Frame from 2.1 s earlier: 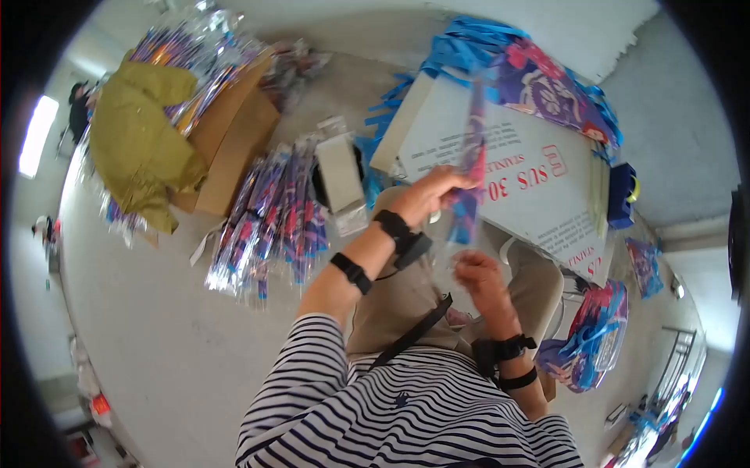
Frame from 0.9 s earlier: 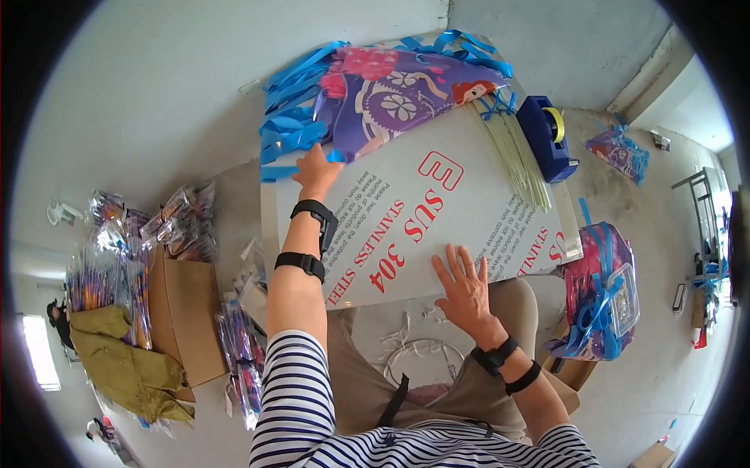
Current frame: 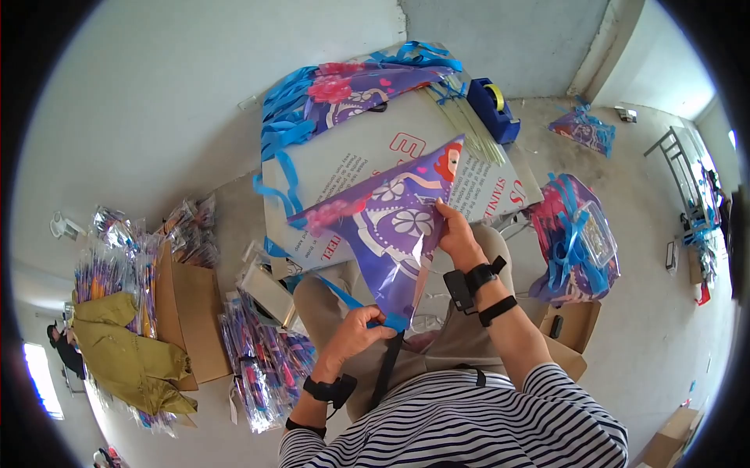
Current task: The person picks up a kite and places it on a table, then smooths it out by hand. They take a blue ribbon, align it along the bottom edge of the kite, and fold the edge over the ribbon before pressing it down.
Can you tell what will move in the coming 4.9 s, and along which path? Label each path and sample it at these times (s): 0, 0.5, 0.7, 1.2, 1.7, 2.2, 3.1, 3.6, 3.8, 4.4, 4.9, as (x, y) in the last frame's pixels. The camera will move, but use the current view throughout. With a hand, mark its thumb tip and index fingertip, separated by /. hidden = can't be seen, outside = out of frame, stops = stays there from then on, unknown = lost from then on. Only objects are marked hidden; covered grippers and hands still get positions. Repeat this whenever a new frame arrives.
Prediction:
purple triangular princess kite: (393, 222) (346, 226) (340, 257) (346, 254) (340, 281) (232, 34) (349, 211) (257, 31) (340, 46) (378, 162) (381, 170)
blue ribbon kite tail: (342, 295) (346, 305) (336, 311) (314, 330) (529, 256) (507, 105) (523, 186) (611, 90) (594, 56) (532, 174) (500, 176)
left hand: (392, 332)/(388, 326) (318, 205)/(332, 184) (295, 211)/(309, 209) (187, 285)/(178, 275) (213, 243)/(205, 250) (106, 29)/(104, 27) (277, 188)/(272, 189) (188, 14)/(186, 20) (255, 103)/(257, 100) (347, 221)/(348, 216) (343, 233)/(347, 224)
right hand: (436, 197)/(426, 197) (375, 251)/(383, 241) (391, 259)/(392, 241) (511, 216)/(510, 204) (515, 241)/(507, 225) outside (580, 129)/(582, 135) unknown

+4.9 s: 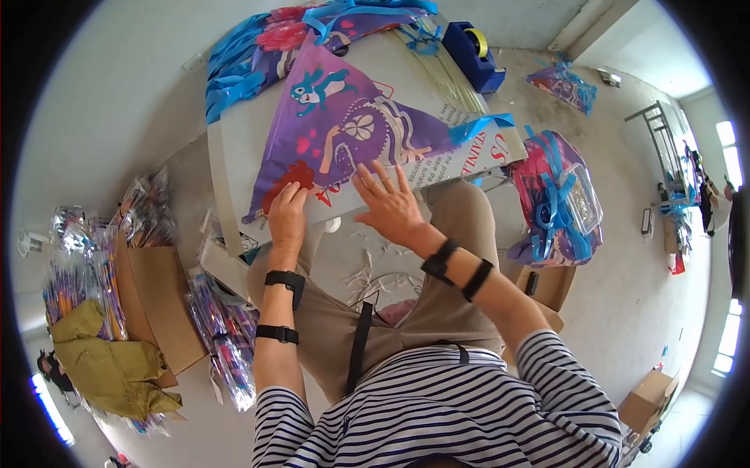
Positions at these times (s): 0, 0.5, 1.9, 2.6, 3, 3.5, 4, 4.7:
purple triangular princess kite: (340, 123) (318, 139) (295, 166) (298, 159) (311, 141) (332, 129) (364, 113) hidden
left hand: (299, 200)/(303, 189) (345, 218)/(340, 191) (334, 228)/(310, 197) (293, 231)/(265, 208) (318, 240)/(297, 201) (318, 240)/(301, 197) (381, 206)/(373, 160) unknown

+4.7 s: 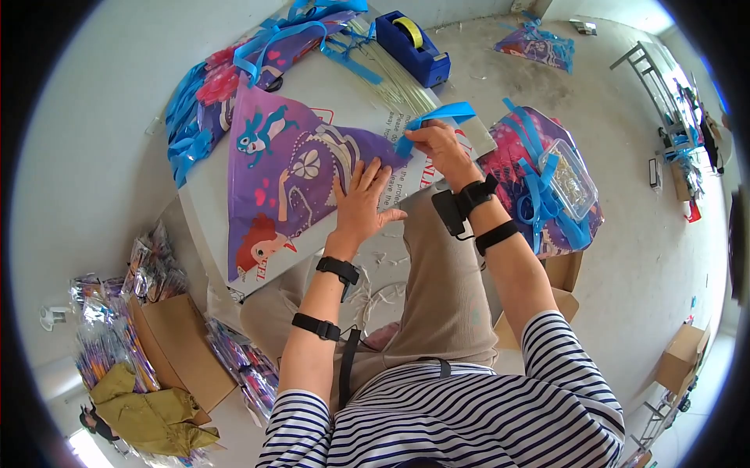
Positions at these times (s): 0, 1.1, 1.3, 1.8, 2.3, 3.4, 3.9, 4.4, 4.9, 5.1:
purple triangular princess kite: hidden (297, 169) (294, 172) (288, 179) (258, 193) (258, 193) (252, 194) (235, 200) (223, 217) (225, 218)
blue ribbon kite tail: (434, 119) (485, 107) (497, 106) (515, 94) (416, 99) (290, 188) (284, 200) (271, 210) (273, 236) (274, 234)
right hand: (407, 129)/(414, 133) (565, 73)/(561, 63) (584, 69)/(586, 56) (621, 57)/(612, 40) (317, 182)/(297, 176) (432, 163)/(435, 143) (403, 144)/(407, 140) (404, 149)/(409, 145) (407, 147)/(412, 141) (408, 146)/(415, 141)

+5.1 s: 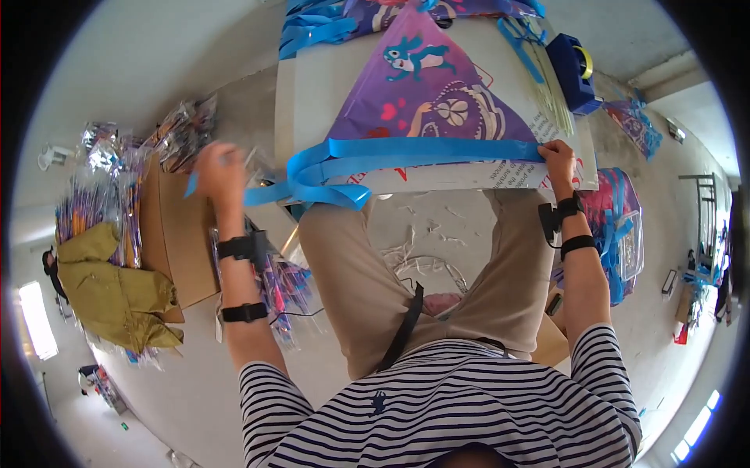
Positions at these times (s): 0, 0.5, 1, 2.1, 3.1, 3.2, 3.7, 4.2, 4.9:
blue ribbon kite tail: (398, 152) (407, 149) (396, 154) (410, 149) (413, 157) (415, 157) (415, 156) (418, 155) (421, 152)
left hand: (236, 153)/(229, 149) (307, 172)/(290, 144) (192, 198)/(192, 179) (306, 152)/(301, 146) (299, 178)/(295, 169) (298, 176)/(293, 168) (301, 176)/(296, 168) (297, 174)/(292, 167) (299, 167)/(295, 161)

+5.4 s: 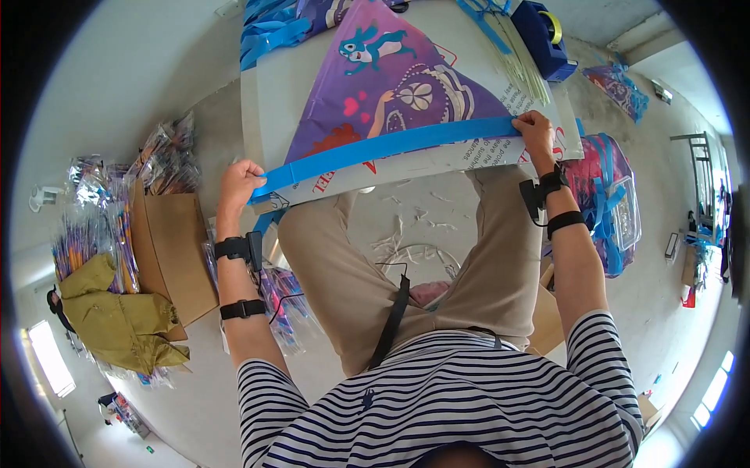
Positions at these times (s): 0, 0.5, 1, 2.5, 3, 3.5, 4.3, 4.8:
purple triangular princess kite: (387, 96) (389, 96) (387, 96) (408, 81) (403, 83) (397, 86) (389, 93) (390, 93)
blue ribbon kite tail: (389, 144) (388, 144) (388, 144) (430, 139) (419, 139) (424, 136) (403, 142) (403, 143)
left hand: (263, 180)/(261, 173) (269, 177)/(263, 170) (379, 185)/(364, 154) (375, 193)/(360, 156) (371, 188)/(366, 153) (334, 153)/(327, 137) (332, 161)/(326, 153) (328, 162)/(326, 153)

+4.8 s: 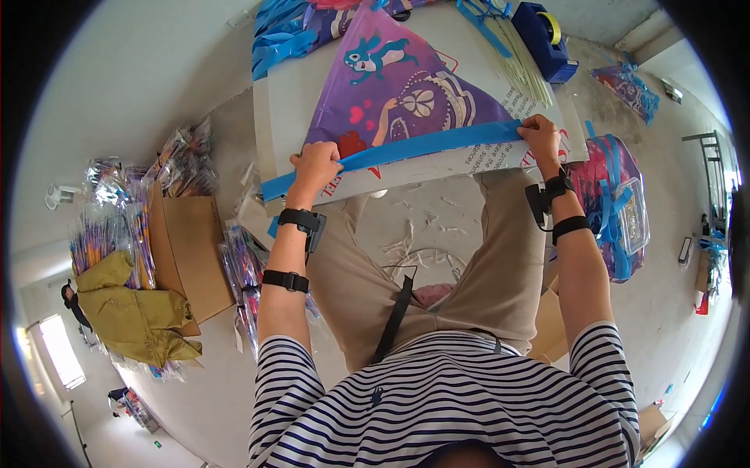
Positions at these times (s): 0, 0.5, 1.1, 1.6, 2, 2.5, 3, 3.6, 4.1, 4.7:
left hand: (336, 168)/(333, 160) (327, 166)/(325, 156) (330, 174)/(326, 166) (332, 165)/(326, 158) (321, 136)/(311, 131) (320, 119)/(312, 119) (320, 109)/(312, 111) (320, 111)/(312, 113) (331, 112)/(321, 112) (353, 156)/(331, 124)

